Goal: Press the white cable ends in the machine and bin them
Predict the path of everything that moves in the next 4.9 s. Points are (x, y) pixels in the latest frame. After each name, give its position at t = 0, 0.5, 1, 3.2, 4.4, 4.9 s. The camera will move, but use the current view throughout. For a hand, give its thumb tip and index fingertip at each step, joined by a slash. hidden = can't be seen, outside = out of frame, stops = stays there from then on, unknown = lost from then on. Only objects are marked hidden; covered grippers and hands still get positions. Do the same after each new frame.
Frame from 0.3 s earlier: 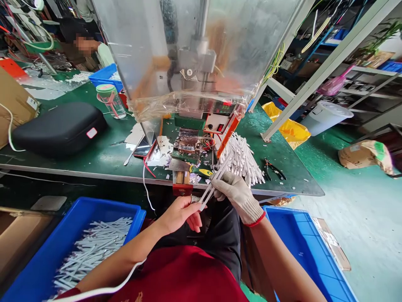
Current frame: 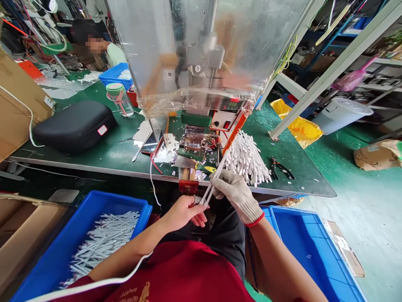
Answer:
pair of short white cables: (213, 181) (202, 174) (193, 166) (194, 170) (113, 140) (117, 142)
left hand: (208, 205)/(207, 209) (202, 201)/(203, 207) (196, 185)/(199, 198) (197, 178)/(204, 196) (117, 155)/(114, 161) unknown
right hand: (211, 178)/(212, 182) (200, 169)/(203, 179) (193, 159)/(197, 167) (193, 149)/(193, 156) (258, 165)/(255, 164) unknown

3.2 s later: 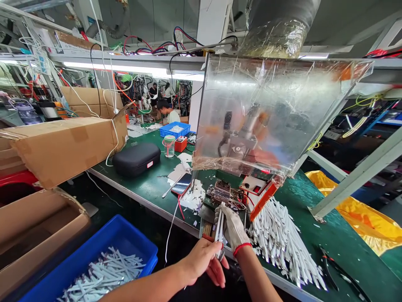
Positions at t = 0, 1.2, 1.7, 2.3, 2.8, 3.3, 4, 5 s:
pair of short white cables: (219, 228) (155, 175) (159, 177) (163, 181) stops
pair of short white cables: hidden hidden hidden (344, 247) (252, 262) (243, 256) (222, 224) (218, 227)
left hand: (223, 239)/(227, 268) (154, 188)/(150, 192) unknown
right hand: (221, 204)/(219, 211) (298, 251)/(294, 249) unknown

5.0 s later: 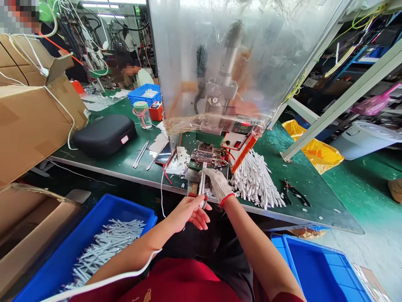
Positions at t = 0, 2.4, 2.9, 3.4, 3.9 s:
pair of short white cables: (202, 185) (148, 157) (145, 158) stops
pair of short white cables: hidden hidden hidden (282, 170) (274, 166)
left hand: (205, 194)/(210, 210) (149, 167)/(140, 172) unknown
right hand: (203, 168)/(200, 173) (269, 173)/(273, 175) unknown

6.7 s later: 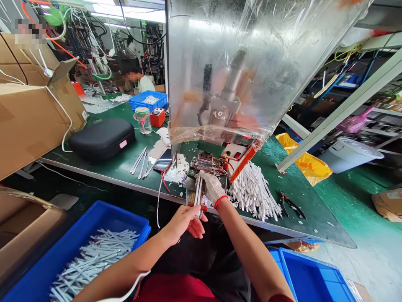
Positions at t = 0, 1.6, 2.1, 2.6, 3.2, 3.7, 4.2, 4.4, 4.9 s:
pair of short white cables: (199, 193) (146, 163) (150, 164) (150, 164) hidden hidden hidden hidden hidden
pair of short white cables: hidden hidden (287, 184) (230, 191) (204, 192) (200, 190) stops
left hand: (202, 203)/(206, 220) (143, 171)/(136, 176) (168, 193)/(164, 199) (225, 215)/(222, 221) (204, 214)/(206, 222) (204, 208)/(205, 221) (203, 204)/(209, 220) stops
right hand: (200, 172)/(197, 176) (274, 197)/(273, 193) (280, 185)/(279, 191) (226, 186)/(227, 198) (204, 185)/(200, 193) (200, 182)/(197, 189) (200, 177)/(197, 184) (200, 172)/(198, 177) (200, 171)/(198, 177)

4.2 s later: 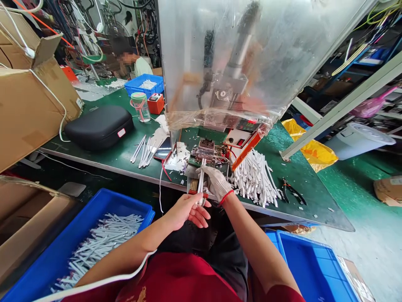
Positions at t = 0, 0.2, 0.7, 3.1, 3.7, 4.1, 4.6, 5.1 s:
pair of short white cables: hidden hidden hidden (284, 172) (233, 186) (224, 183) (211, 180) (205, 178)
left hand: (204, 192)/(209, 206) (205, 191)/(209, 208) (204, 191)/(209, 209) (176, 185)/(169, 193) (225, 202)/(225, 212) (215, 204)/(215, 214) (212, 204)/(211, 209) (208, 197)/(208, 213)
right hand: (201, 165)/(198, 172) (201, 160)/(199, 165) (201, 159)/(199, 165) (283, 172)/(281, 177) (231, 181)/(232, 190) (221, 175)/(224, 186) (212, 172)/(209, 179) (205, 170)/(202, 176)

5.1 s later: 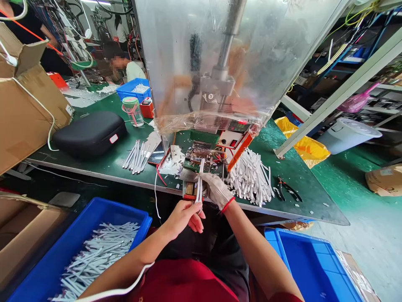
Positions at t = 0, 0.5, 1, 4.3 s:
left hand: (203, 200)/(204, 217) (203, 201)/(204, 218) (204, 195)/(210, 215) (193, 224)/(187, 227)
right hand: (199, 173)/(197, 179) (199, 172)/(197, 177) (200, 164)/(199, 169) (277, 172)/(283, 178)

